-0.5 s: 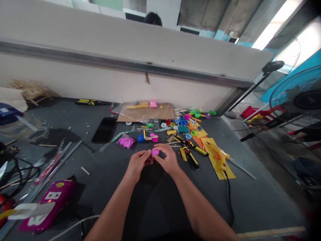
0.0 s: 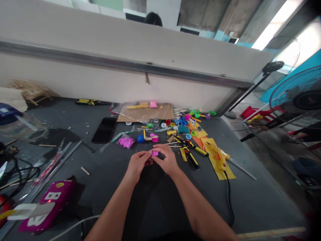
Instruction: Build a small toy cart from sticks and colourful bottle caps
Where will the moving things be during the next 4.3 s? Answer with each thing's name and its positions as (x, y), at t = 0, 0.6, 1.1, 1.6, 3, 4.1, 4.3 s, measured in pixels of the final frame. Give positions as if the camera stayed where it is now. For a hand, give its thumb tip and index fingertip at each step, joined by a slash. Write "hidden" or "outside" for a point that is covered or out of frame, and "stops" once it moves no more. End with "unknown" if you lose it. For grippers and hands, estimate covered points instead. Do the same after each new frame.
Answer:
left hand: (153, 151)/(153, 156) (154, 152)/(154, 156) (151, 151)/(151, 148) (152, 152)/(152, 152) stops

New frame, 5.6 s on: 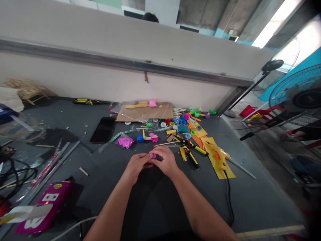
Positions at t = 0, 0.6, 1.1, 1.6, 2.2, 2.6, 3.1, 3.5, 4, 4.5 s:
small piece of pink clay: (154, 156) (152, 157) (153, 155) (153, 154) (153, 155) (153, 155) (153, 154) (154, 152) (150, 149) (150, 151)
left hand: (154, 155)/(155, 158) (152, 154)/(154, 156) (154, 156)/(154, 157) (152, 154)/(153, 156) (149, 151)/(151, 155) (151, 152)/(152, 156) (151, 151)/(153, 155) (152, 150)/(155, 154) (148, 149)/(149, 150) (150, 152)/(150, 152)
right hand: (150, 159)/(149, 153) (149, 160)/(149, 155) (148, 160)/(148, 155) (151, 157)/(151, 152) (151, 158)/(151, 152) (151, 158)/(151, 153) (151, 157)/(151, 152) (152, 155)/(152, 150) (154, 154)/(151, 144) (152, 155)/(149, 146)

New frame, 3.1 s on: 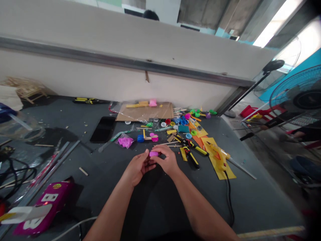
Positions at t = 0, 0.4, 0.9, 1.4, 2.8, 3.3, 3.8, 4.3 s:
right hand: (151, 157)/(152, 152) (152, 155)/(153, 150) (154, 154)/(152, 144) (153, 155)/(149, 146) (153, 155)/(152, 150) (153, 155)/(152, 150) (152, 156)/(152, 151) (155, 152)/(154, 151)

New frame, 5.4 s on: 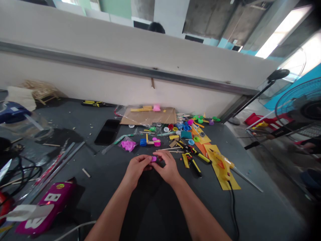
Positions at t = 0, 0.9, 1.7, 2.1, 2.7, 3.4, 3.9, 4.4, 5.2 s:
right hand: (155, 162)/(153, 155) (153, 162)/(152, 158) (153, 161)/(152, 157) (154, 161)/(154, 156) (154, 161)/(153, 157) (154, 162)/(153, 158) (154, 161)/(154, 156) (158, 156)/(157, 157) (155, 161)/(154, 156)

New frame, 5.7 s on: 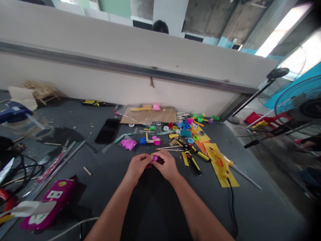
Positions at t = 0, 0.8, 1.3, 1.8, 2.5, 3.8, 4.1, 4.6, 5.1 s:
small piece of pink clay: (155, 158) (165, 135) (161, 138) (160, 138) (160, 139) (153, 156) (154, 157) (152, 159) (150, 163)
left hand: (154, 156)/(154, 158) (152, 151)/(153, 153) (151, 147)/(152, 144) (153, 148)/(152, 140) (154, 148)/(153, 140) (151, 155)/(151, 157) (152, 155)/(152, 160) (151, 158)/(150, 160) (145, 155)/(145, 155)
right hand: (153, 160)/(152, 155) (164, 136)/(163, 135) (162, 139)/(160, 137) (160, 140)/(158, 138) (158, 140)/(157, 138) (151, 160)/(149, 155) (152, 159)/(150, 158) (150, 160)/(148, 159) (150, 162)/(150, 163)

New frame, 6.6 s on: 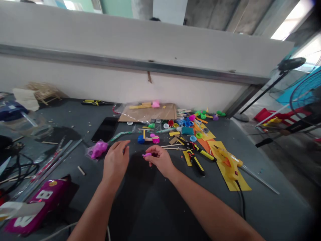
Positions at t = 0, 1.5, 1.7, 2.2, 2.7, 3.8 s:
left hand: (125, 147)/(129, 141) (148, 154)/(149, 157) (148, 153)/(149, 155) (145, 151)/(148, 155) (146, 152)/(147, 156) (148, 153)/(148, 154)
right hand: (144, 158)/(147, 153) (147, 157)/(146, 153) (147, 156)/(145, 152) (146, 156)/(146, 152) (146, 157)/(143, 152) (148, 152)/(148, 153)

